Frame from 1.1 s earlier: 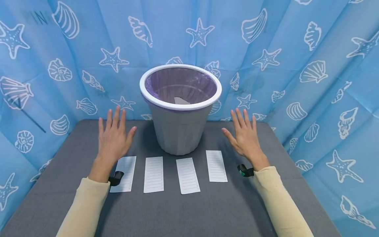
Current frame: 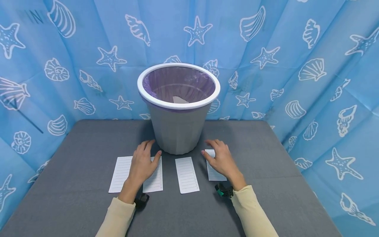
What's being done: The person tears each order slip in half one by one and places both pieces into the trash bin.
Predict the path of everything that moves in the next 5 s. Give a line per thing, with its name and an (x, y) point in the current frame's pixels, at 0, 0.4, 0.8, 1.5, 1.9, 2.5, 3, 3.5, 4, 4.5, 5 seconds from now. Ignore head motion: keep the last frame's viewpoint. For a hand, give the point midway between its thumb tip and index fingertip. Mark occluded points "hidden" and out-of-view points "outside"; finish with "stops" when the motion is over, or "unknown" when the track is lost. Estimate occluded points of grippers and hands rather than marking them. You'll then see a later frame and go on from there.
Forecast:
white lined order slip: (187, 175) (187, 175) (187, 175) (187, 175) (187, 176) (187, 174) (187, 167) (189, 165) (189, 163) (186, 165) (185, 158)
left hand: (161, 146) (172, 154) (181, 162) (185, 169) (185, 171) (186, 172) (185, 170) (187, 170) (186, 164) (185, 162) (186, 156)
right hand: (207, 148) (200, 158) (193, 165) (190, 162) (190, 164) (191, 165) (193, 159) (196, 152) (199, 152) (198, 152) (190, 152)

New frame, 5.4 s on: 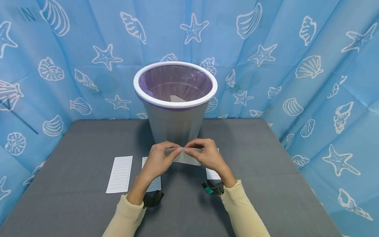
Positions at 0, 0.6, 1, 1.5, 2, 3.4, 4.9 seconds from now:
white lined order slip: (183, 156) (183, 157) (182, 159) (181, 159) (179, 156) (148, 117) (170, 61)
left hand: (186, 149) (187, 149) (186, 149) (182, 147) (179, 146) (155, 99) (176, 47)
right hand: (188, 151) (188, 150) (188, 150) (190, 148) (197, 144) (224, 96) (188, 49)

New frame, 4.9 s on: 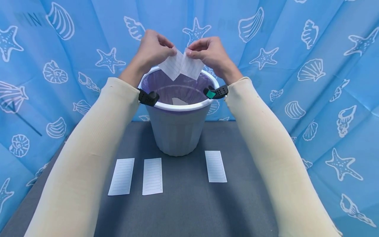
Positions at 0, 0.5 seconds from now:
left hand: (179, 50) (173, 57)

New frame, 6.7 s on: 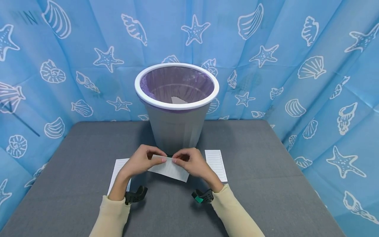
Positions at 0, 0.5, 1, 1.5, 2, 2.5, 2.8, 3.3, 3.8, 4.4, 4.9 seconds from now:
white lined order slip: (169, 169) (174, 162) (177, 161) (176, 163) (175, 163) (176, 162) (176, 161) (174, 157) (163, 158) (164, 159) (158, 140)
left hand: (170, 159) (175, 155) (180, 155) (180, 153) (179, 152) (179, 150) (177, 150) (174, 147) (171, 145) (174, 146) (168, 125)
right hand: (176, 161) (181, 156) (181, 154) (182, 153) (182, 153) (183, 152) (185, 151) (192, 147) (195, 144) (199, 143) (209, 127)

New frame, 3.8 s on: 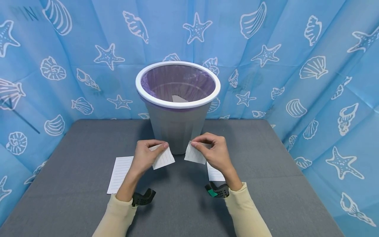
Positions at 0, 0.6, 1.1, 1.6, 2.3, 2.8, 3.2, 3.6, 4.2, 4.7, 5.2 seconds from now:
white lined order slip: (163, 157) (165, 158) (159, 139) (161, 85) (169, 56) (171, 95) hidden hidden hidden hidden hidden
left hand: (172, 144) (174, 145) (169, 125) (172, 66) (176, 38) (172, 48) (173, 58) (173, 77) (172, 121) (168, 138) (165, 140)
right hand: (195, 144) (200, 143) (210, 126) (214, 78) (196, 44) (195, 50) (196, 56) (204, 79) (208, 119) (203, 137) (202, 141)

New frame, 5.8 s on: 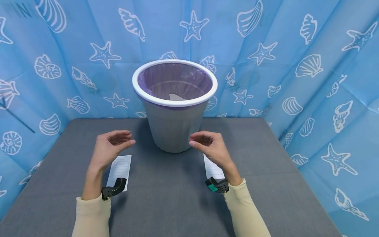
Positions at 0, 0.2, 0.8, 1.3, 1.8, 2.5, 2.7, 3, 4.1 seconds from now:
white lined order slip: (119, 172) (119, 172) (119, 173) (120, 174) (129, 174) (149, 167) (152, 164) (160, 161) (176, 144)
left hand: (136, 138) (128, 142) (131, 159) (132, 163) (138, 163) (155, 158) (157, 156) (163, 153) (177, 140)
right hand: (194, 141) (187, 145) (157, 171) (154, 175) (154, 174) (157, 168) (162, 163) (169, 156) (185, 139)

